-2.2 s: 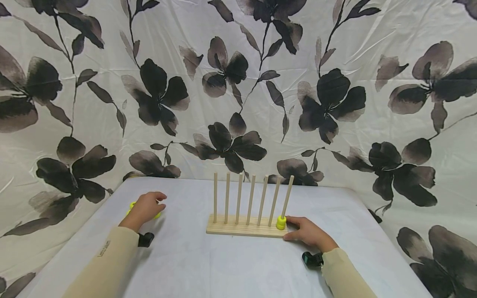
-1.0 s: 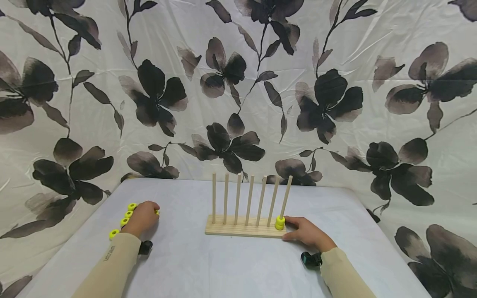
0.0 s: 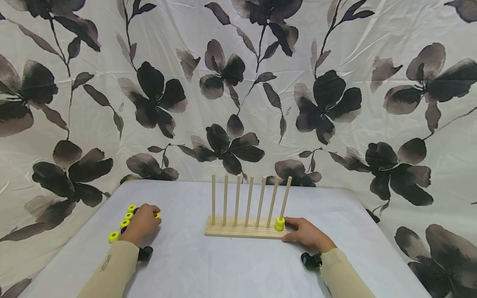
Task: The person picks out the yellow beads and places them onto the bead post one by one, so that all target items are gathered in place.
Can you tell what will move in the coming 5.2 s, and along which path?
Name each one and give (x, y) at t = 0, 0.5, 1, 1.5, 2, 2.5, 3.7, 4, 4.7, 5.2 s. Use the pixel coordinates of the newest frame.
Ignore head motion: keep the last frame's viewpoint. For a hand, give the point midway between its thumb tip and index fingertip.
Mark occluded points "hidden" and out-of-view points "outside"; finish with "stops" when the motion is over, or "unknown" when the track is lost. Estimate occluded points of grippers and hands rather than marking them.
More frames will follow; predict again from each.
yellow bead: (158, 215) (162, 212) (169, 209) (174, 205) (179, 202) (185, 194) (199, 173) (204, 170) (220, 166) (233, 166)
left hand: (154, 216) (159, 213) (166, 208) (171, 205) (176, 201) (182, 193) (194, 173) (199, 169) (214, 166) (227, 164)

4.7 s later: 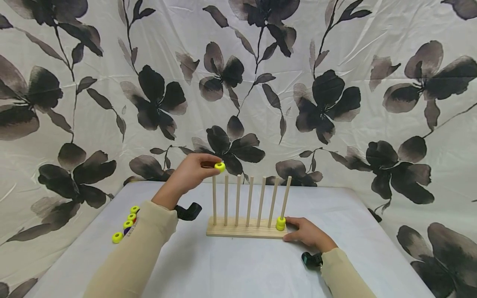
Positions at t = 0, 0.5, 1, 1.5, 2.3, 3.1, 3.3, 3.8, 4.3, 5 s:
yellow bead: (220, 166) (232, 166) (244, 165) (252, 164) (267, 167) (282, 170) (285, 171) (290, 174) (291, 175) (281, 216)
left hand: (214, 166) (227, 165) (239, 164) (246, 164) (261, 165) (276, 169) (278, 171) (282, 173) stops

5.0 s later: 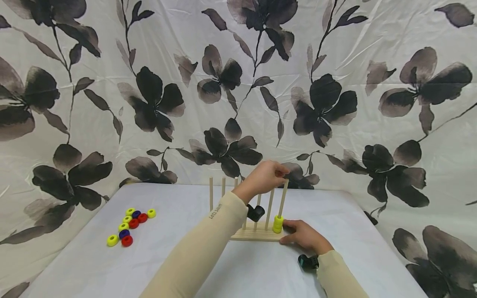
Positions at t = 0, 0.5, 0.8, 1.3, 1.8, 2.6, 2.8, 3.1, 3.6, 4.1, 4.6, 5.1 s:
left hand: (280, 177) (270, 173) (263, 171) (248, 168) (233, 165) (210, 164) (205, 165) (199, 167) (188, 172) (178, 179) (169, 185) (164, 193)

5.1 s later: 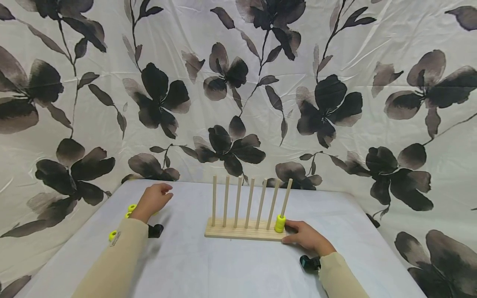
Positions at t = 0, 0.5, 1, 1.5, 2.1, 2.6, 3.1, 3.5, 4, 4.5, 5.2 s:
yellow bead: hidden hidden hidden hidden hidden hidden (169, 199) (175, 197) (185, 195) (192, 193) (197, 190)
left hand: (167, 190) (163, 196) (159, 201) (156, 205) (152, 208) (156, 204) (166, 199) (173, 198) (182, 195) (189, 192) (193, 189)

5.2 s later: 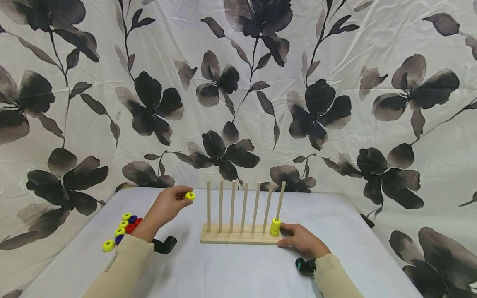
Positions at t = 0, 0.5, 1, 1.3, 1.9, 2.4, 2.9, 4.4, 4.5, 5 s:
yellow bead: (190, 195) (196, 194) (201, 188) (207, 185) (221, 182) (232, 180) (242, 176) (270, 178) (272, 178) (281, 178)
left hand: (187, 194) (192, 193) (197, 188) (202, 186) (215, 182) (227, 180) (235, 176) (263, 178) (265, 178) (273, 178)

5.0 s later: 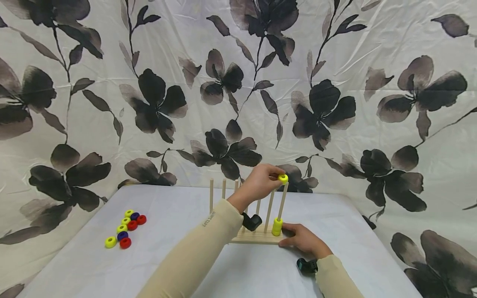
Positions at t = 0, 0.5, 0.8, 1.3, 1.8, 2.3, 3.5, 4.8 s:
yellow bead: (283, 178) (286, 178) (287, 179) (287, 181) (278, 217) stops
left hand: (277, 178) (280, 178) (280, 178) (281, 179) (280, 179) (268, 176) (222, 175) (169, 193)

